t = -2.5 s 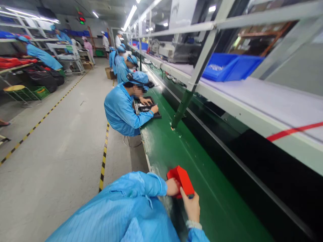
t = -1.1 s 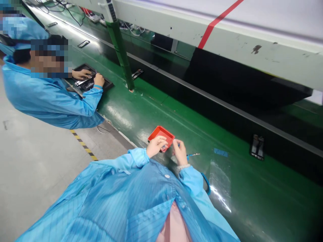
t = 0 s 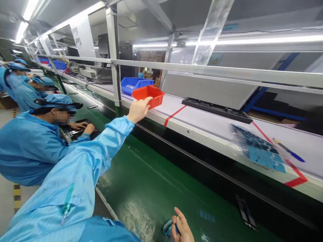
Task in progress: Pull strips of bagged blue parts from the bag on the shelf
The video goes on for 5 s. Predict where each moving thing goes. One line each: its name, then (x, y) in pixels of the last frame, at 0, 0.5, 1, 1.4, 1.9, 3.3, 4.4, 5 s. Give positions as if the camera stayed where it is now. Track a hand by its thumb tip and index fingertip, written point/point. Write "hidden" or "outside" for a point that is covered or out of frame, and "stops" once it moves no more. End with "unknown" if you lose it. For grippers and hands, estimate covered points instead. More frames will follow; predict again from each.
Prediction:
small red plastic bin: (149, 96) (155, 101) stops
clear bag of blue parts: (258, 149) (258, 149) (263, 145) (254, 131) (247, 143) (254, 143) (252, 144) (251, 141)
film strip full of blue parts: hidden outside outside outside (266, 151) (311, 236) outside (284, 211)
left hand: (148, 106)/(150, 99) (205, 132)/(210, 124) (267, 141)/(265, 143) (231, 112)/(235, 109) (223, 149)/(234, 146) (253, 151)/(246, 147) (245, 140)/(248, 141) (239, 147)/(245, 146)
right hand: (177, 215)/(175, 210) outside outside outside (284, 155)/(275, 147) outside outside outside

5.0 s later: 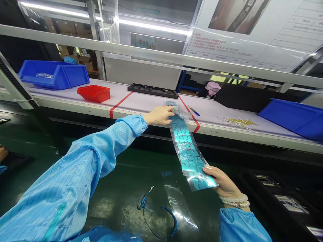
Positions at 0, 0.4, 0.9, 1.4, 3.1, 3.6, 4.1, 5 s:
film strip full of blue parts: (188, 151) (194, 143) (182, 143) (181, 136) hidden hidden hidden hidden
clear film strip with few blue parts: (178, 202) (178, 202) (178, 202) (178, 202) (178, 202) (178, 202) (183, 203) (201, 191)
left hand: (170, 119)/(173, 117) (165, 115)/(173, 114) (165, 113)/(172, 112) (168, 113)/(171, 113) (178, 163)/(177, 162) (184, 234)/(185, 219) (182, 216)/(182, 219) (195, 165)/(195, 156)
right hand: (202, 168)/(202, 172) (207, 151)/(207, 154) (189, 154)/(194, 160) (190, 145)/(196, 151) outside unknown

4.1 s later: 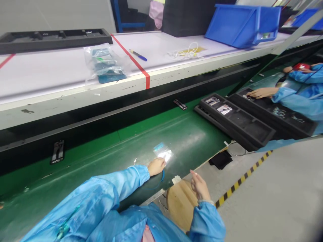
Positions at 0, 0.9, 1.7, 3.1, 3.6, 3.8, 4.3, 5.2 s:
clear bag of blue parts: (106, 65) (106, 65) (106, 65) (101, 73) (98, 71) (93, 72) (85, 73) hidden
clear film strip with few blue parts: (164, 156) (169, 155) (152, 152) (141, 121) (142, 119) (149, 125) (142, 129) (140, 182)
left hand: (165, 165)/(166, 165) (156, 133)/(155, 119) (136, 122)/(135, 106) (95, 65)/(98, 71) (97, 72)/(102, 75) (91, 74)/(98, 75) (88, 69)/(96, 71) (119, 169)/(133, 167)
right hand: (191, 172)/(189, 171) (209, 178)/(200, 172) (168, 145)/(169, 149) (146, 117)/(144, 119) (141, 107)/(140, 109) (147, 105)/(146, 108) (137, 107)/(143, 110) (168, 154)/(166, 138)

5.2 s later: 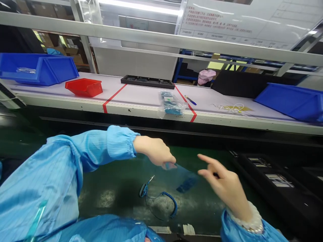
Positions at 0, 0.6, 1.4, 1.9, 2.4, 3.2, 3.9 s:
clear film strip with few blue parts: (177, 175) (187, 172) (184, 148) (180, 142) (191, 142) (184, 137) (180, 124)
left hand: (162, 161)/(169, 166) (176, 127)/(176, 125) (171, 110)/(173, 111) (162, 106)/(175, 102) (158, 103)/(168, 101) (163, 103)/(166, 104) (161, 102)/(165, 102)
right hand: (201, 169)/(200, 160) (207, 177)/(198, 168) (195, 161)/(188, 155) (192, 155)/(185, 150) (203, 151)/(196, 146) (196, 153)/(190, 144) (190, 139)/(185, 134)

